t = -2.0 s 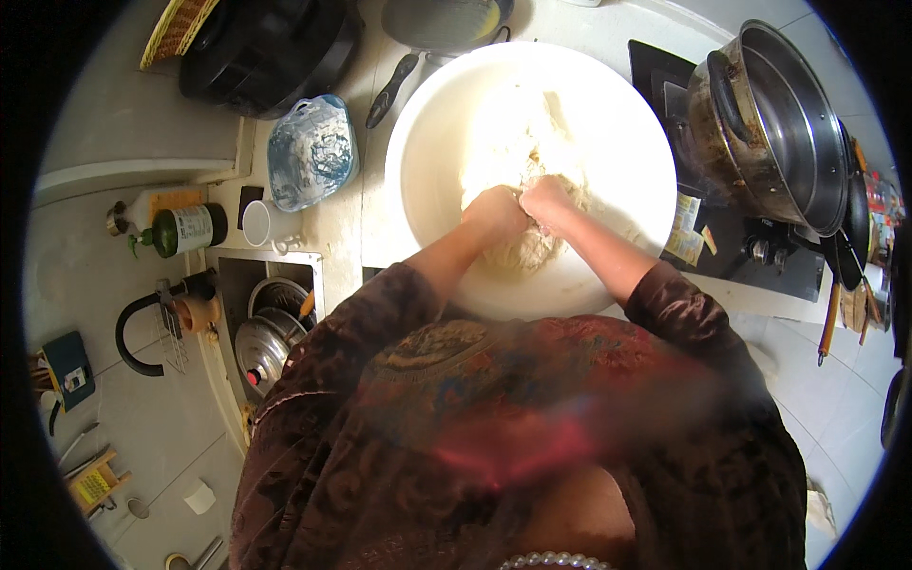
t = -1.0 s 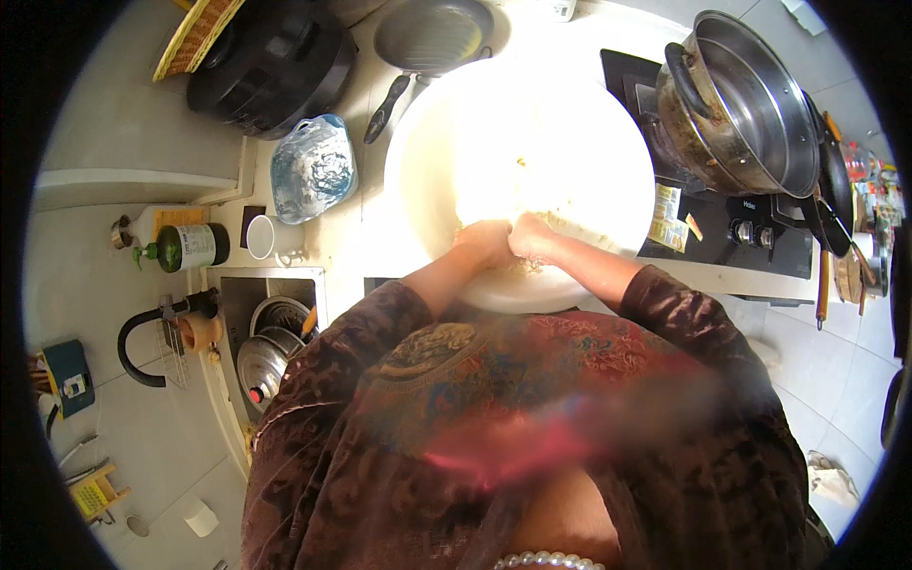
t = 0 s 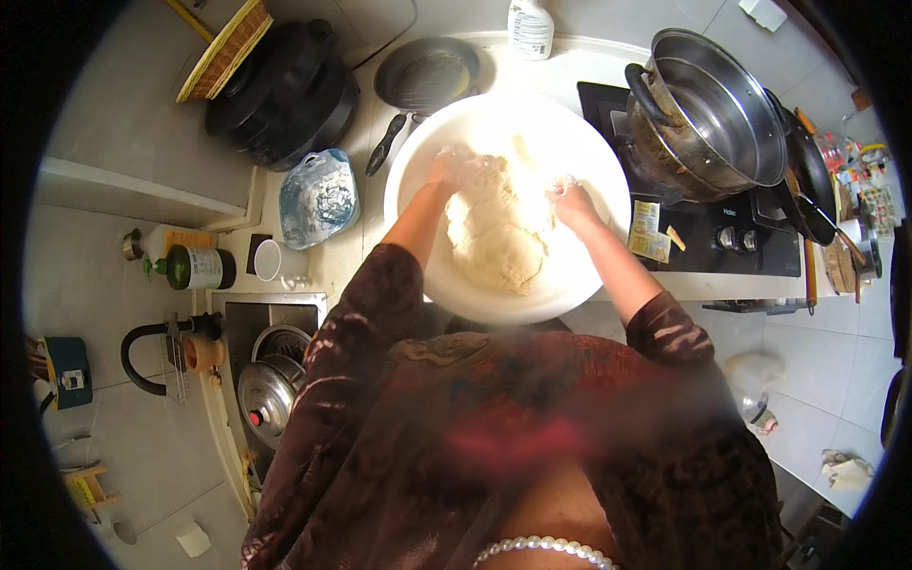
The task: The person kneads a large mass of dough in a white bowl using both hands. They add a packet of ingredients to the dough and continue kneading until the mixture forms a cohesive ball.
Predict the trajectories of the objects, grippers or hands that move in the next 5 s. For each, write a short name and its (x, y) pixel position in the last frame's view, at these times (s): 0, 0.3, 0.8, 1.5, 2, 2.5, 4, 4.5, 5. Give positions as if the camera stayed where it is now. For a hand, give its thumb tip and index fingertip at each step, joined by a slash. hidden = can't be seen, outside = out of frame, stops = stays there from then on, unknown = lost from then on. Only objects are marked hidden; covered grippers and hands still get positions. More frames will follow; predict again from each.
mass of dough: (499, 221) (505, 220) (506, 238) (510, 229) (504, 236) (511, 245) (506, 266) (502, 226) (493, 170)
left hand: (490, 161)/(465, 154) (500, 173)/(480, 150) (503, 234)/(487, 207) (512, 183)/(504, 164) (515, 177)/(510, 160) (512, 249)/(506, 207) (496, 308)/(494, 235) (510, 262)/(483, 198) (485, 158)/(463, 138)
right hand: (544, 193)/(555, 188) (550, 182)/(561, 183) (509, 199)/(519, 183) (520, 192)/(524, 196) (522, 154)/(519, 172) (493, 274)/(508, 210) (514, 306)/(510, 245) (518, 257)/(505, 208) (504, 165)/(498, 133)

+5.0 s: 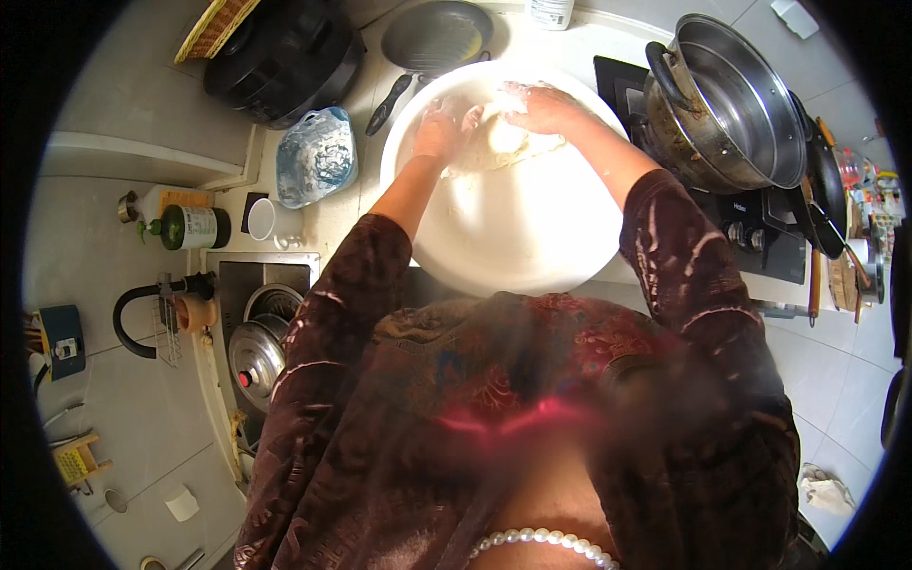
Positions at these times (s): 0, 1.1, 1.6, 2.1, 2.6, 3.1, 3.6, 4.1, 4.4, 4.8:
mass of dough: (499, 137) (531, 234) (525, 176) (530, 173) (552, 174) (555, 173) (525, 185) (516, 173) (516, 173) (485, 181)
left hand: (492, 123)/(470, 102) (528, 274)/(513, 207) (512, 199)/(491, 161) (478, 196)/(478, 189) (514, 186)/(510, 169) (544, 172)/(524, 118) (503, 141)/(480, 108) (557, 190)/(543, 172) (559, 251)/(558, 240) (492, 159)/(429, 141)
right hand: (511, 133)/(508, 99) (567, 258)/(554, 198) (572, 146)/(539, 122) (605, 154)/(604, 144) (613, 148)/(613, 143) stops

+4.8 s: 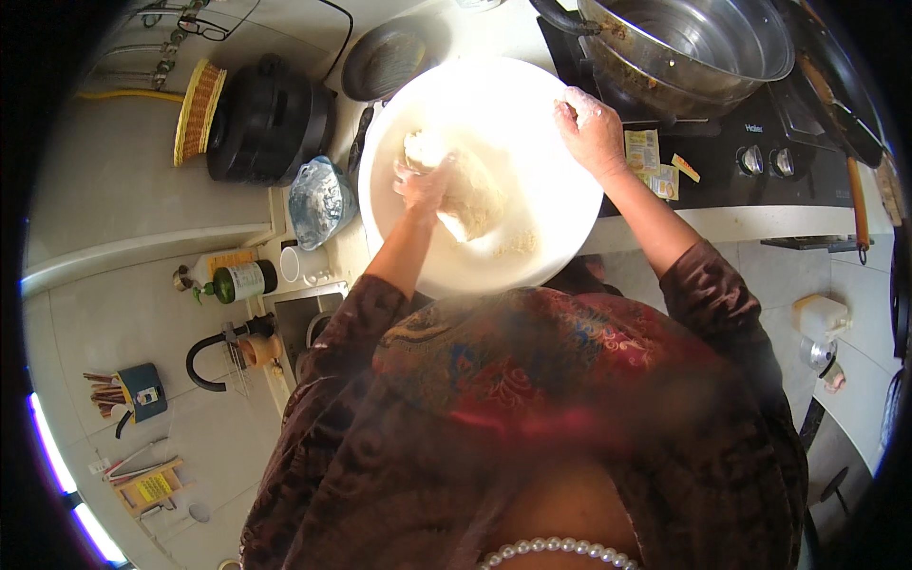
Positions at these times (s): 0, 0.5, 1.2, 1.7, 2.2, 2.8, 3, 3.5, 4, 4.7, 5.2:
mass of dough: (449, 185) (456, 210) (510, 228) (525, 223) (522, 220) (525, 212) (505, 206) (514, 213) (469, 235) (476, 196) (483, 200)
left hand: (462, 159)/(404, 161) (476, 185)/(434, 167) (516, 237)/(504, 240) (528, 231)/(508, 237) (562, 201)/(536, 202) (582, 180)/(561, 191) (552, 142)/(537, 143) (563, 175)/(557, 154) (478, 209)/(473, 186) (490, 150)/(482, 137) (493, 133)/(494, 128)
right hand: (558, 105)/(559, 98) (558, 103)/(560, 96) (558, 106)/(560, 100) (559, 109)/(560, 100) (562, 110)/(565, 108) (562, 110)/(566, 106) (561, 108)/(563, 101) (565, 105)/(567, 96) (506, 183)/(516, 184) (502, 161)/(506, 136) (497, 131)/(506, 126)

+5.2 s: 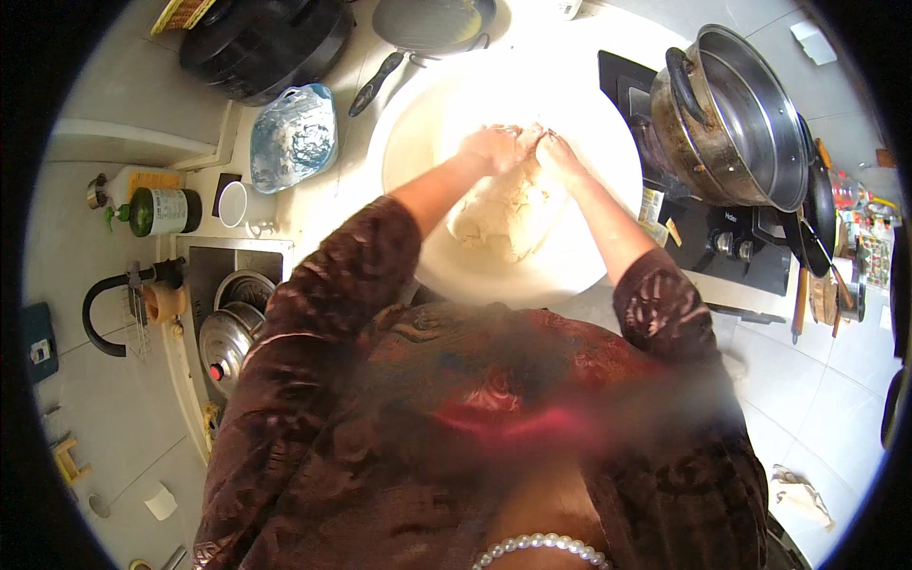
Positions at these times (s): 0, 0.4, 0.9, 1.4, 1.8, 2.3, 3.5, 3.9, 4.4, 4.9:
mass of dough: (510, 202) (508, 225) (509, 198) (515, 203) (498, 243) (499, 139) (499, 228) (486, 204) (504, 202) (504, 202)
left hand: (536, 139)/(526, 132) (493, 270)/(507, 185) (499, 227)/(515, 144) (503, 247)/(509, 159) (487, 282)/(494, 201) (473, 179)/(478, 101) (500, 235)/(467, 186) (470, 218)/(436, 157) (418, 196)/(416, 191) (443, 229)/(441, 222)
right hand: (528, 136)/(530, 134) (507, 252)/(528, 176) (513, 227)/(528, 151) (515, 224)/(515, 187) (499, 272)/(510, 219) (503, 179)/(499, 116) (514, 260)/(504, 189) (495, 212)/(481, 186) (628, 239)/(631, 240) (606, 243)/(607, 247)

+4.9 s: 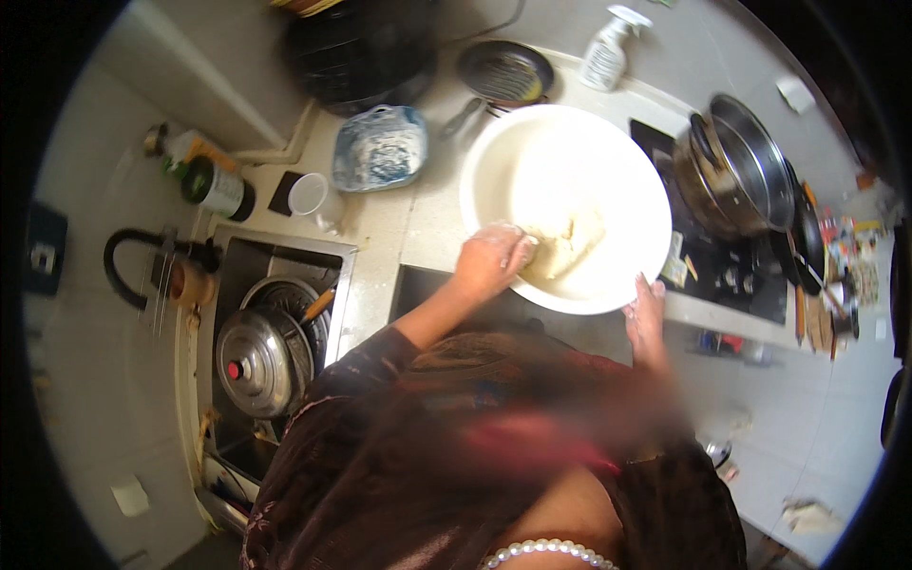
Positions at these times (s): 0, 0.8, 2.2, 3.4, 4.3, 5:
dark-framed cabinet door: (730, 359) (730, 359) (730, 359) (696, 350) (724, 412) (724, 383)
left hand: (525, 240)/(520, 237) (520, 231)/(519, 237) (661, 319)/(654, 317) (676, 282)/(661, 272) (642, 264)/(647, 255) (648, 272)/(650, 259)
right hand: (641, 271)/(641, 276) (651, 275)/(644, 287) (732, 341)/(716, 331) (725, 356)/(719, 361) (743, 387)/(755, 382) (636, 262)/(637, 253)

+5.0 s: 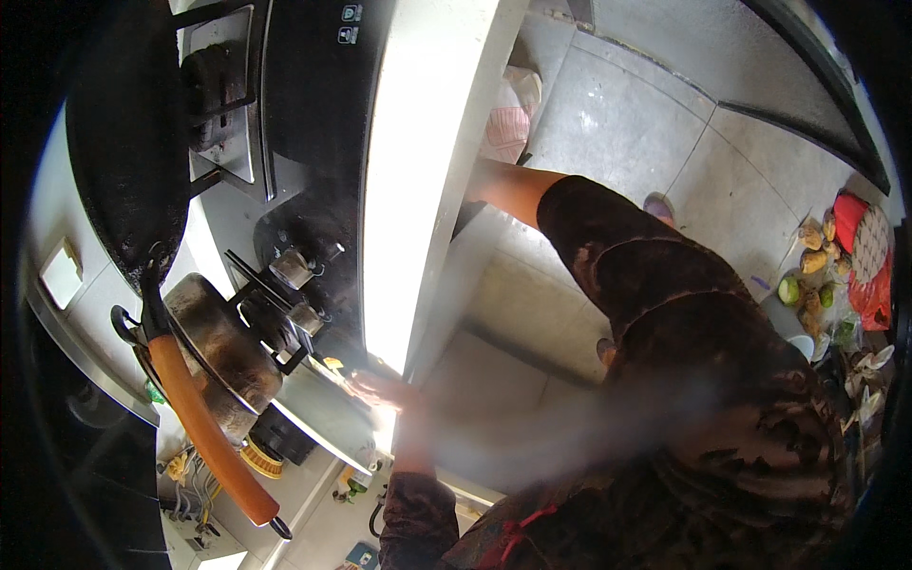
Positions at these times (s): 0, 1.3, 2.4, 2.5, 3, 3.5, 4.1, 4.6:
white flour sack: (509, 117) (498, 145) (536, 147) (536, 147) (536, 147) (536, 147) hidden hidden
handful of flour: hidden hidden (530, 144) (579, 164) (551, 318) (281, 448) (297, 438) (314, 408)
left hand: (365, 371)/(350, 372) (354, 406)/(337, 408) (370, 380)/(356, 375) (385, 356)/(366, 348) (377, 360)/(383, 347) (428, 454)/(433, 449) (412, 463)/(417, 460) (364, 462)/(365, 458)
right hand: (425, 172)/(413, 163) (499, 133)/(501, 132) (527, 127)/(523, 131) (572, 140)/(564, 143) (542, 292)/(538, 312) (277, 449)/(280, 448) (292, 440)/(295, 440) (306, 412)/(308, 404)

